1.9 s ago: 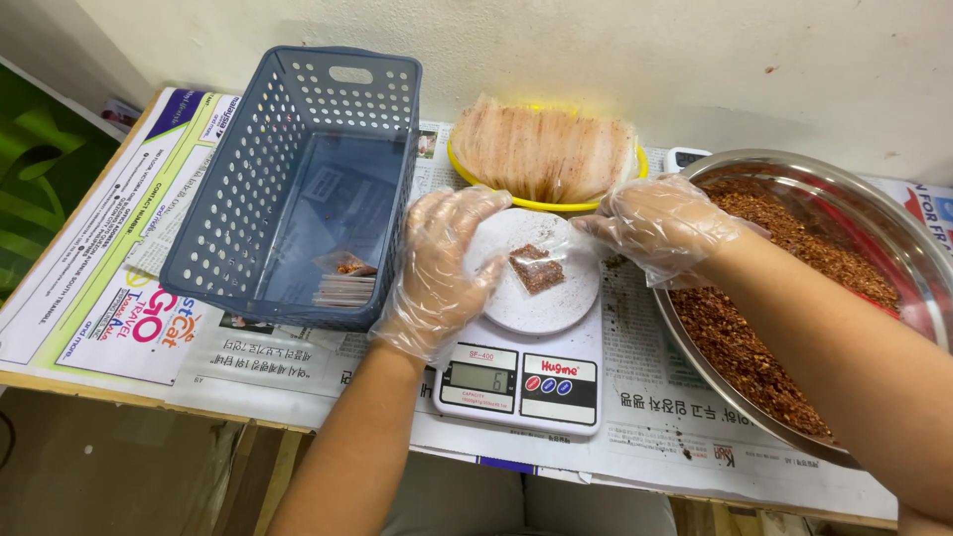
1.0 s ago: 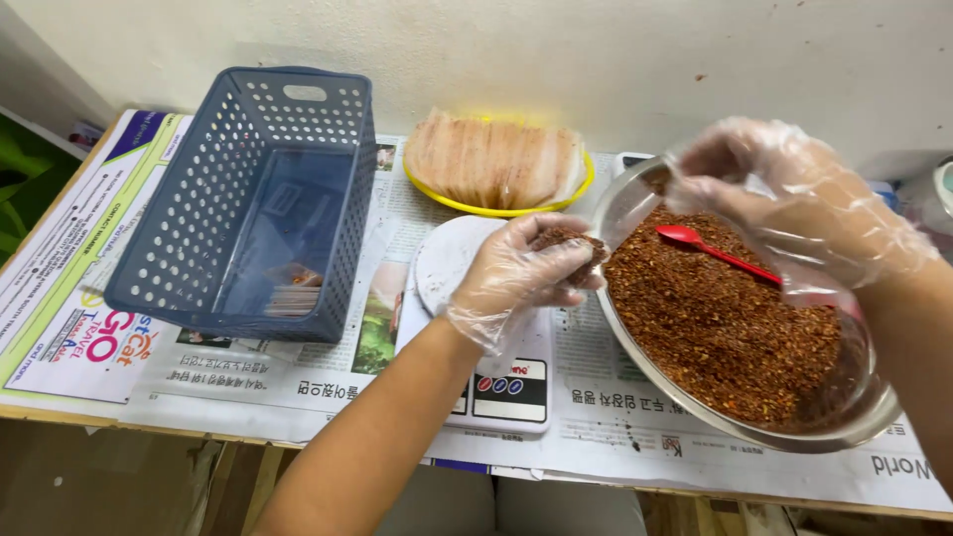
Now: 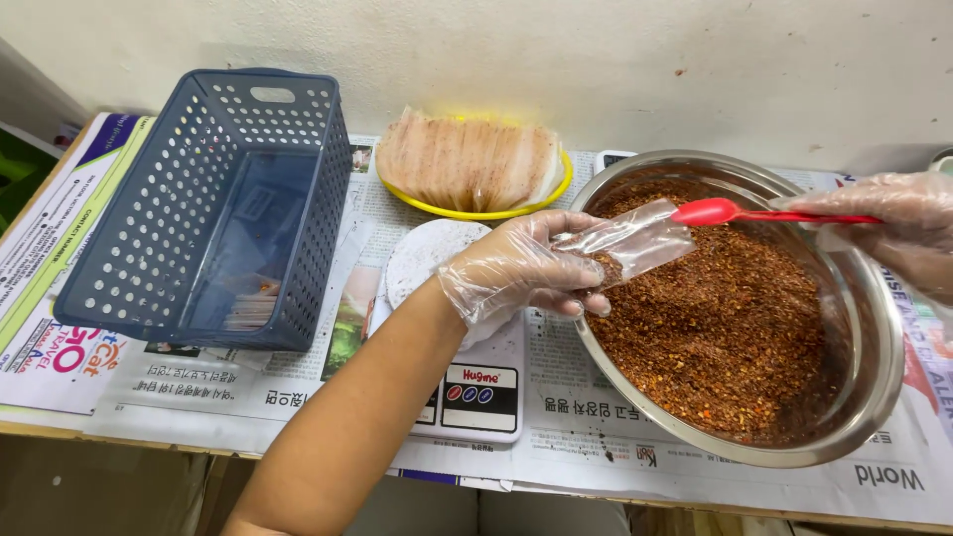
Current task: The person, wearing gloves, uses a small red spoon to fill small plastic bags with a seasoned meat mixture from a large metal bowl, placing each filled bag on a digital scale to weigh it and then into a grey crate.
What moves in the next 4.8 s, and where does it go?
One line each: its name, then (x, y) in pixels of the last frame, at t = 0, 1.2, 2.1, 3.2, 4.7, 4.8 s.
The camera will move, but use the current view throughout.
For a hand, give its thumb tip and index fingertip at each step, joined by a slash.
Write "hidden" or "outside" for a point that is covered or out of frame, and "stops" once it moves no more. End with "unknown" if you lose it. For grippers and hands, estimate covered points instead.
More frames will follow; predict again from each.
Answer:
small red plastic spoon: (771, 216) (718, 253) hidden (712, 245) stops
small clear plastic bag: (631, 246) (604, 225) (500, 253) (474, 269) (232, 160) (236, 216)
left hand: (599, 281)/(608, 234) (574, 261)/(590, 233) (414, 235)/(420, 197) (379, 235)/(393, 209) (122, 231)/(140, 188) (137, 208)/(130, 146)
right hand: (824, 231)/(792, 206) (749, 263)/(725, 223) (523, 223)/(497, 202) (536, 223)/(541, 225) (261, 124)/(251, 136) (226, 162)/(259, 206)

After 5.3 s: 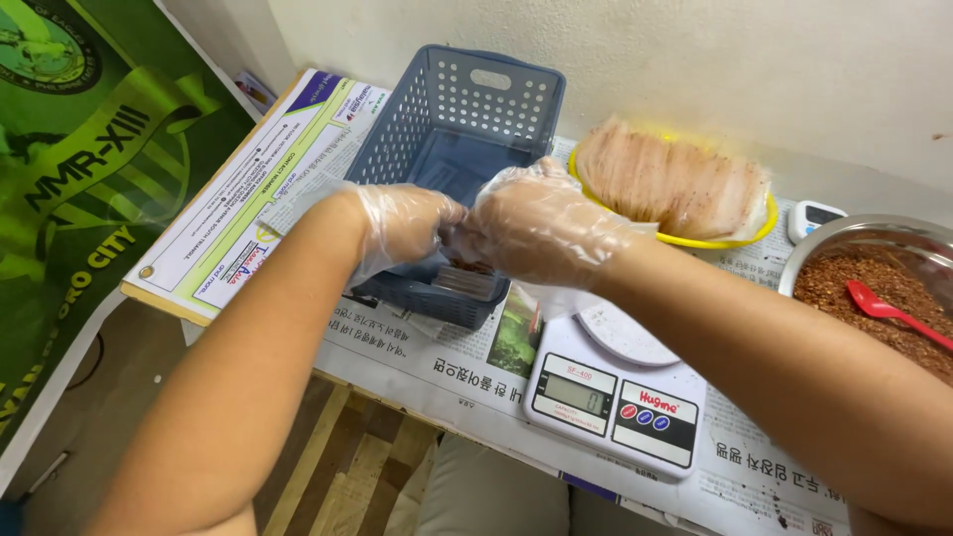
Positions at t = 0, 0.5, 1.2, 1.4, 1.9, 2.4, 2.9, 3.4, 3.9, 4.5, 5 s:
small clear plastic bag: hidden hidden hidden hidden hidden hidden hidden (832, 188) (921, 303) (861, 350) (883, 336)
left hand: (432, 249)/(468, 241) (425, 213)/(469, 217) (642, 157)/(617, 144) (674, 175)/(660, 165) (647, 184)/(642, 154) (654, 179)/(664, 172) (665, 181)/(640, 174) (830, 177)/(829, 188) outside/(931, 242) (841, 338)/(849, 310) (885, 343)/(864, 315)
right hand: (481, 225)/(506, 240) (694, 171)/(673, 166) (931, 437)/outside (937, 442)/outside (945, 449)/outside (914, 459)/outside (922, 461)/outside (934, 439)/outside (926, 320)/(917, 320) (931, 340)/(928, 269) outside/(945, 335)

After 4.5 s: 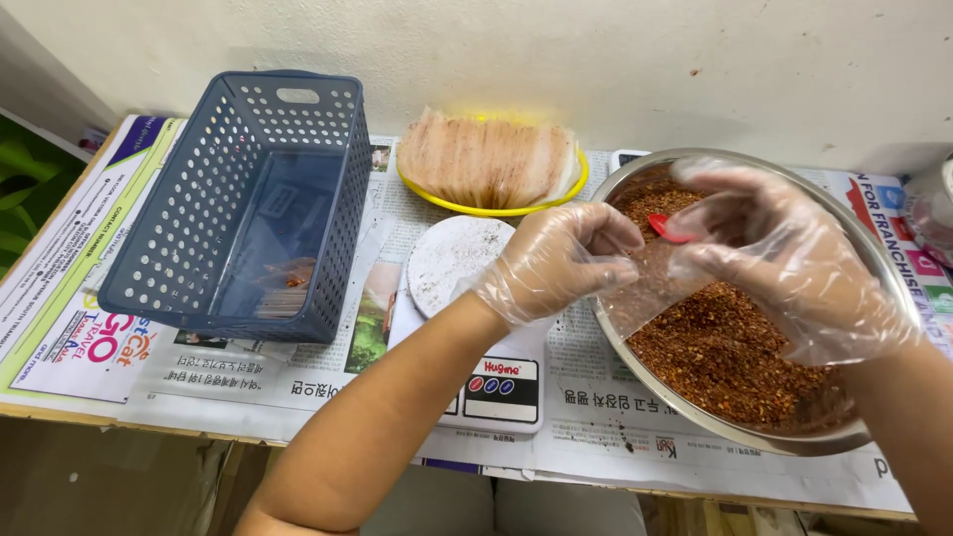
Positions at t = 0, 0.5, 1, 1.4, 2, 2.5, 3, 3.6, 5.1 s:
small red plastic spoon: (677, 231) (677, 231) (720, 243) (737, 226) (762, 264) (846, 210) (820, 196) (848, 173) (801, 207)
small clear plastic bag: (649, 283) (657, 267) (620, 209) (623, 212) (644, 227) (667, 222) (692, 237) (680, 254) (716, 252)
left hand: (637, 275)/(638, 248) (659, 273)/(649, 250) (583, 211)/(594, 213) (585, 213)/(594, 224) (608, 220)/(614, 240) (631, 220)/(635, 235) (674, 226)/(680, 237) (651, 292)/(652, 262) (679, 287)/(698, 256)
right hand: (688, 261)/(682, 197) (696, 235)/(700, 253) (730, 260)/(727, 245) (759, 239)/(737, 233) (773, 276)/(715, 266) (844, 228)/(804, 209) (795, 226)/(744, 202) (882, 178)/(842, 173) (823, 236)/(784, 205)

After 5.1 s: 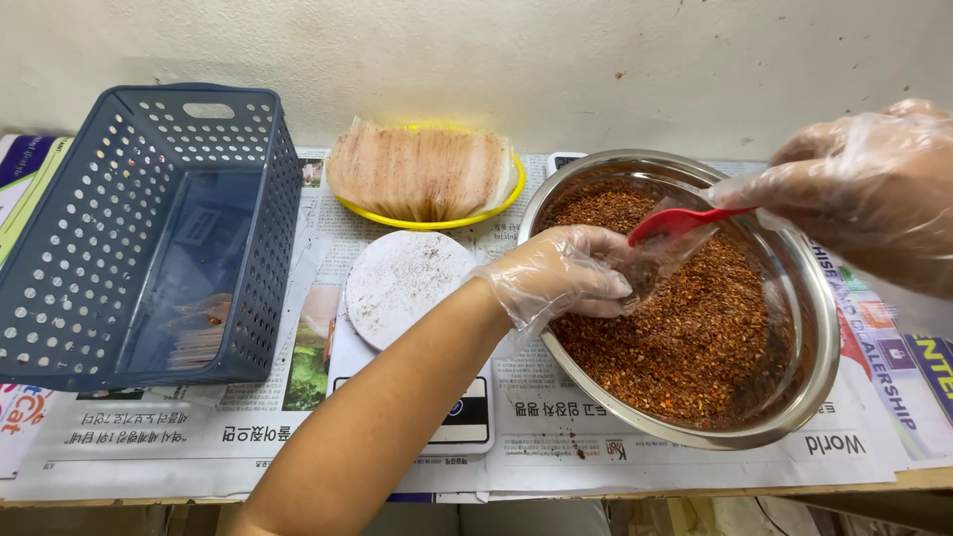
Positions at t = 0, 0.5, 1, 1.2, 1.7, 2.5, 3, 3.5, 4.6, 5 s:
small red plastic spoon: (730, 211) (728, 228) (683, 256) stops
small clear plastic bag: (655, 256) (616, 262) (582, 239) (569, 257) (430, 272) (415, 289) (425, 287) (389, 212) (223, 291) (220, 293)
left hand: (624, 291)/(641, 257) (608, 307)/(618, 271) (582, 288)/(592, 263) (564, 278)/(572, 262) (353, 217)/(367, 208) (364, 233)/(361, 204) (418, 333)/(389, 209) (436, 307)/(377, 205) (427, 267)/(405, 243) (435, 263)/(405, 233)
right hand: (753, 235)/(716, 205) (751, 237)/(719, 221) (651, 235)/(623, 176) (577, 245)/(557, 223) (474, 249)/(469, 226) (498, 231)/(503, 218) (448, 260)/(478, 250) (477, 178)/(446, 211) (266, 263)/(260, 278) (226, 264)/(233, 276)

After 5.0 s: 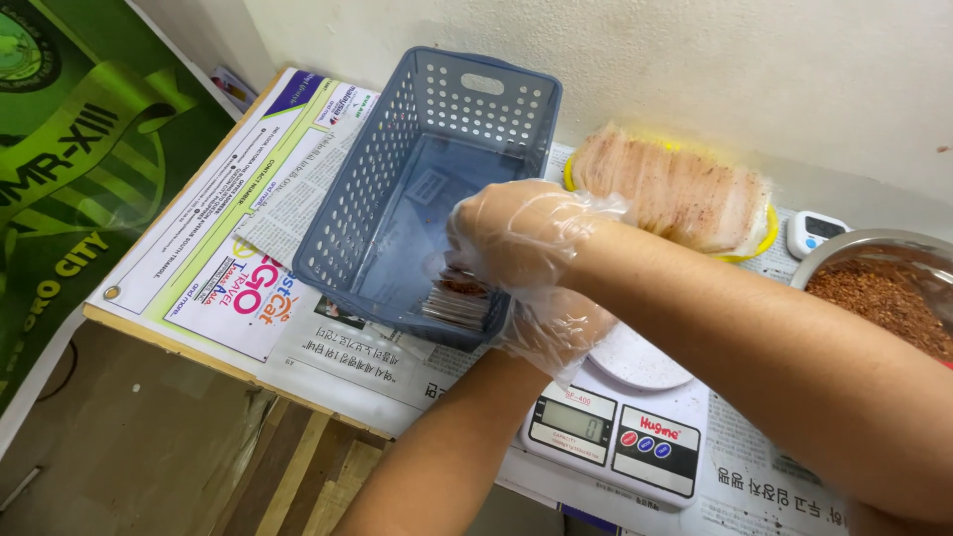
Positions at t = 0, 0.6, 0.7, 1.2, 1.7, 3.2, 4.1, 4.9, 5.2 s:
small clear plastic bag: hidden hidden hidden hidden hidden outside outside (950, 342) (856, 296)
left hand: (652, 295)/(612, 253) (647, 292)/(607, 203) (645, 284)/(622, 210) (641, 222)/(679, 210) (673, 216)/(667, 203) (932, 302)/(893, 303) outside/(934, 276) (942, 337)/(895, 345) (831, 288)/(817, 290)
right hand: (480, 244)/(470, 253) (524, 236)/(495, 160) (630, 202)/(595, 130) (882, 397)/(893, 296) (911, 448)/(942, 359) outside outside outside (924, 398)/(917, 377)

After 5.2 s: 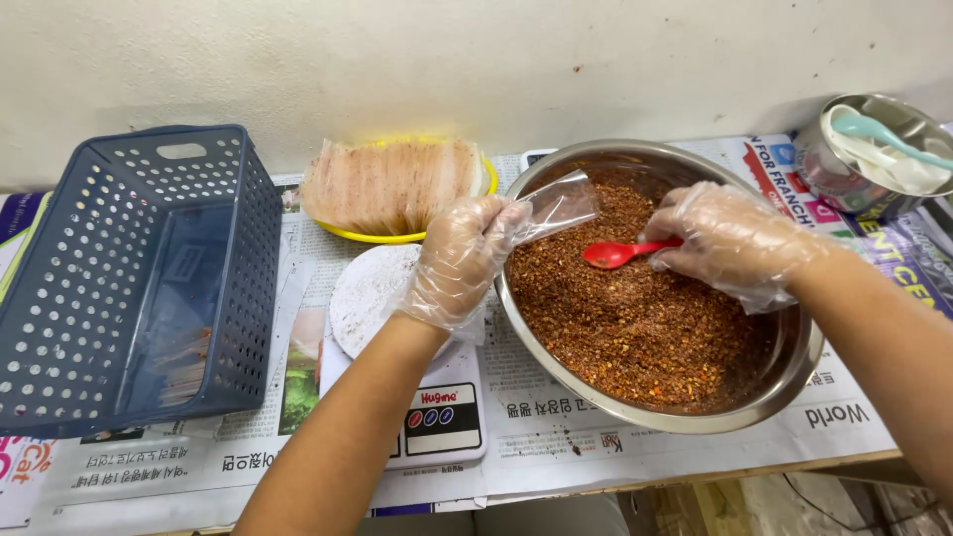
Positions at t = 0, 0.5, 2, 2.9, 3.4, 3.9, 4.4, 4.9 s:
small red plastic spoon: (663, 246) (742, 188) (677, 204) (658, 184) (662, 188) (685, 141) (676, 261) (718, 158)
small clear plastic bag: (551, 207) (556, 224) (613, 225) (616, 214) (626, 210) (614, 205) (563, 216) (610, 235)
left hand: (523, 209)/(530, 213) (535, 216)/(531, 240) (594, 214)/(587, 234) (603, 231)/(615, 220) (616, 277)/(620, 228) (600, 270)/(613, 230) (556, 276)/(572, 227) (582, 294)/(609, 248)
right hand: (655, 265)/(654, 248) (693, 204)/(673, 200) (700, 213)/(678, 210) (680, 196)/(674, 172) (703, 213)/(704, 181) (723, 144)/(707, 131) (694, 272)/(663, 264) (758, 160)/(723, 149)

